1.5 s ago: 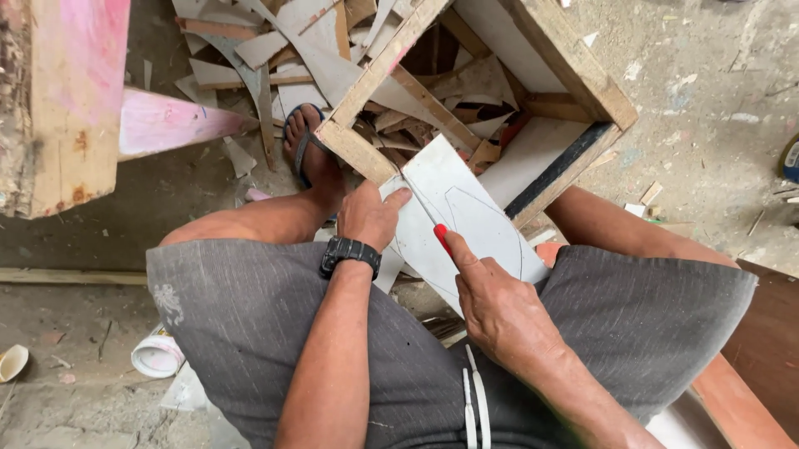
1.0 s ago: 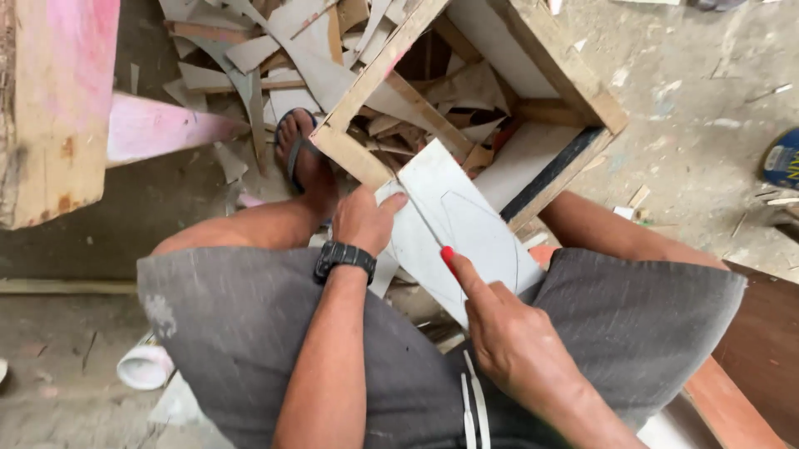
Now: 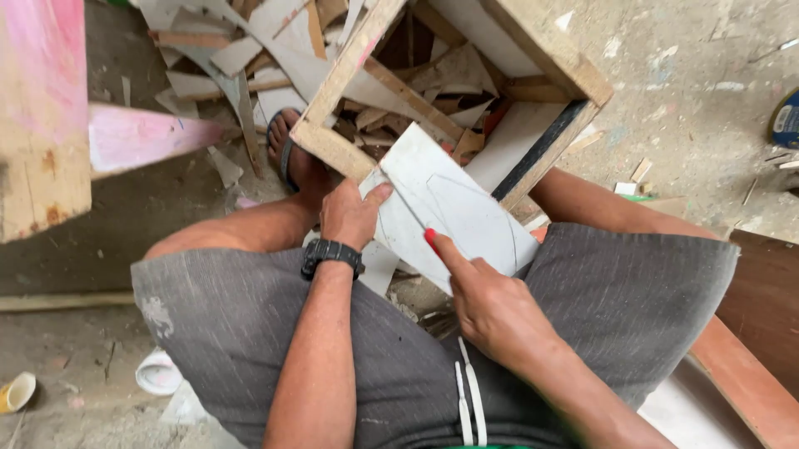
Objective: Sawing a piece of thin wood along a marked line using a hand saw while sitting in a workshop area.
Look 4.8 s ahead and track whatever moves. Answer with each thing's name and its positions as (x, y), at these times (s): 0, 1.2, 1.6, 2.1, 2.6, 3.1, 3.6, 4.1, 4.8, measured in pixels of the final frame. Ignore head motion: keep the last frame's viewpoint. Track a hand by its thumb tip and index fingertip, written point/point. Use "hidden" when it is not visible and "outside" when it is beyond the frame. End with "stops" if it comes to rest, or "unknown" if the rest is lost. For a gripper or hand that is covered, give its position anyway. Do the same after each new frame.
small hand saw with red handle: (428, 233) (426, 229) (469, 275) (433, 234) (428, 225) (461, 268) (424, 220) (414, 217) (427, 231)
right hand: (458, 285)/(437, 236) (455, 276)/(434, 232) (493, 330)/(474, 274) (464, 286)/(440, 236) (460, 273)/(437, 229) (486, 319)/(465, 266) (448, 269)/(431, 222) (439, 266)/(419, 214) (464, 283)/(433, 232)

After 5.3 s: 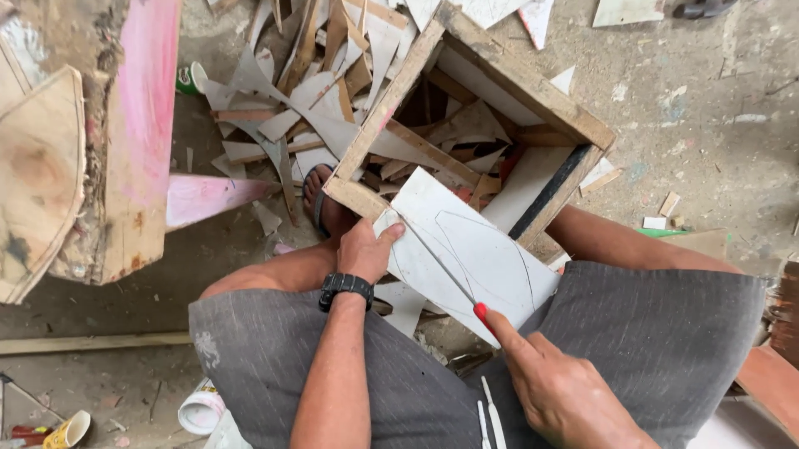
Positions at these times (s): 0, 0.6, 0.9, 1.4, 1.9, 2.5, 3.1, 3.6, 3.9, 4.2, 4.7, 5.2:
small hand saw with red handle: (479, 308) (483, 314) (434, 256) (475, 310) (473, 298) (435, 263) (438, 265) (484, 311) (451, 277) (441, 263) (422, 256) (425, 256)
thin white board with drawn outlines: (463, 254) (462, 255) (463, 252) (461, 258) (460, 253) (460, 252) (459, 251) (461, 250) (461, 252) (460, 251) (449, 240) (452, 238)
left hand: (400, 227)/(383, 240) (400, 226)/(379, 246) (400, 228)/(380, 245) (399, 228)/(379, 234) (401, 225)/(377, 236) (401, 228)/(382, 245) (401, 226)/(378, 245) (401, 224)/(379, 238) (402, 225)/(379, 245) (400, 223)/(373, 237) (389, 223)/(331, 198) (423, 271)/(376, 212)
right hand: (509, 364)/(484, 307) (514, 373)/(487, 312) (469, 308)/(439, 260) (506, 363)/(480, 305) (508, 359)/(476, 298) (477, 318)/(443, 266) (476, 316)/(446, 266) (517, 377)/(491, 313) (491, 332)/(457, 277) (466, 308)/(446, 263) (445, 302)/(431, 252) (451, 301)/(434, 251)

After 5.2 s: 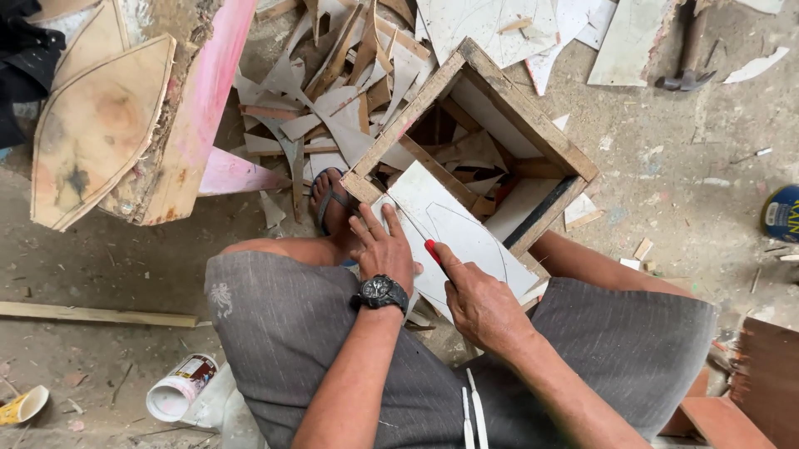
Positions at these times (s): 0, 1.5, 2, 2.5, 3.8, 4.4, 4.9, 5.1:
small hand saw with red handle: (429, 244) (429, 241) (430, 244) (429, 243) (446, 262) (427, 237) (472, 301) (441, 261)
right hand: (448, 287)/(437, 242) (447, 280)/(433, 244) (449, 283)/(436, 244) (448, 281)/(434, 245) (465, 311)/(448, 264) (446, 276)/(430, 239) (501, 358)/(475, 298) (468, 305)/(446, 264)

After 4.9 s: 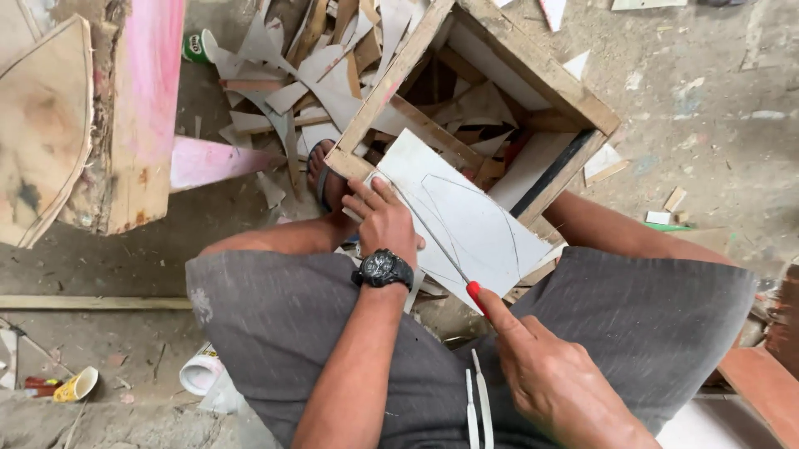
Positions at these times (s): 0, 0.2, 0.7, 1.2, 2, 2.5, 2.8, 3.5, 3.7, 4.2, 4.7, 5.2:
small hand saw with red handle: (472, 287) (437, 244) (428, 228) (437, 244) (427, 223) (466, 278) (442, 240) (467, 275) (437, 232) (433, 234) (436, 236) (440, 237)
left hand: (421, 243)/(376, 178) (421, 247)/(376, 182) (420, 247)/(376, 183) (422, 246)/(375, 182) (416, 241)/(378, 182) (399, 226)/(376, 182) (407, 236)/(376, 182) (420, 243)/(375, 182) (420, 246)/(376, 184) (418, 243)/(376, 183) (393, 204)/(348, 183) (402, 199)/(371, 199)
right hand: (504, 348)/(475, 284) (468, 291)/(442, 247) (454, 271)/(434, 228) (461, 289)/(441, 242) (451, 262)/(431, 226) (493, 335)/(469, 275) (470, 286)/(446, 243) (492, 325)/(472, 270) (465, 278)/(444, 239) (455, 279)/(435, 232) (456, 286)/(437, 231) (458, 289)/(442, 233)

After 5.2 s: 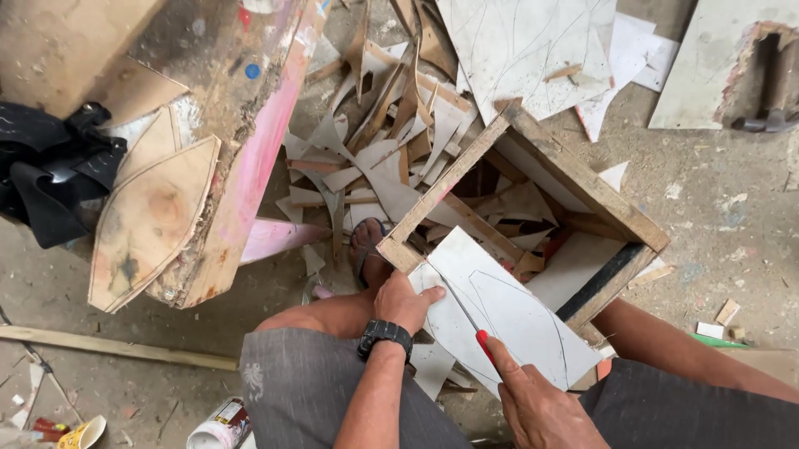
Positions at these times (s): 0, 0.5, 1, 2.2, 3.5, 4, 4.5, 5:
small hand saw with red handle: (481, 335) (479, 334) (474, 321) (516, 388) (530, 410) (487, 354) (479, 337) (522, 405)
left hand: (443, 290)/(411, 285) (442, 291)/(407, 286) (441, 291)/(408, 286) (439, 291)/(413, 293) (440, 292)/(413, 296) (439, 294)/(417, 303) (440, 293)/(412, 298) (438, 294)/(416, 304)
right hand: (498, 395)/(484, 332) (503, 393)/(484, 329) (500, 381)/(480, 325) outside/(520, 383) outside/(540, 410) (527, 430)/(494, 357) (517, 404)/(486, 341) outside/(532, 408)

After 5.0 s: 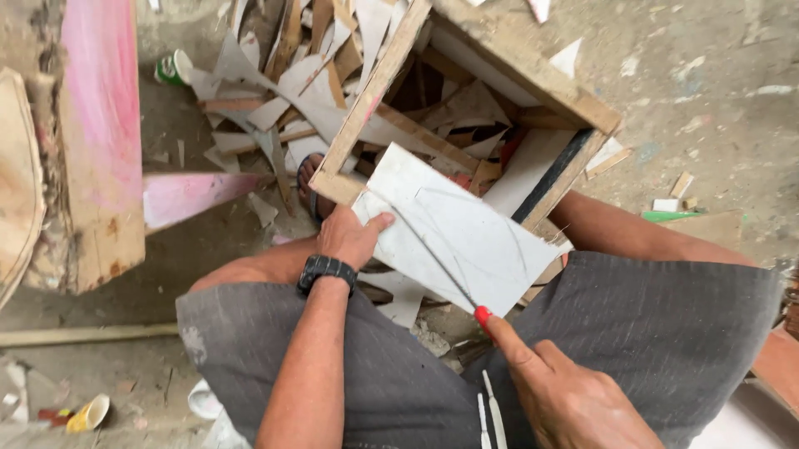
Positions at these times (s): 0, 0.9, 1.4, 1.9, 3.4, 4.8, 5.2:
small hand saw with red handle: (481, 313) (442, 276) (451, 272) (461, 292) (439, 262) (431, 247) (461, 282)
right hand: (523, 381)/(491, 313) (490, 338)/(451, 275) (494, 330)/(458, 273) (503, 358)/(469, 294) (479, 323)/(446, 266) (469, 298)/(438, 251) (499, 344)/(468, 283)

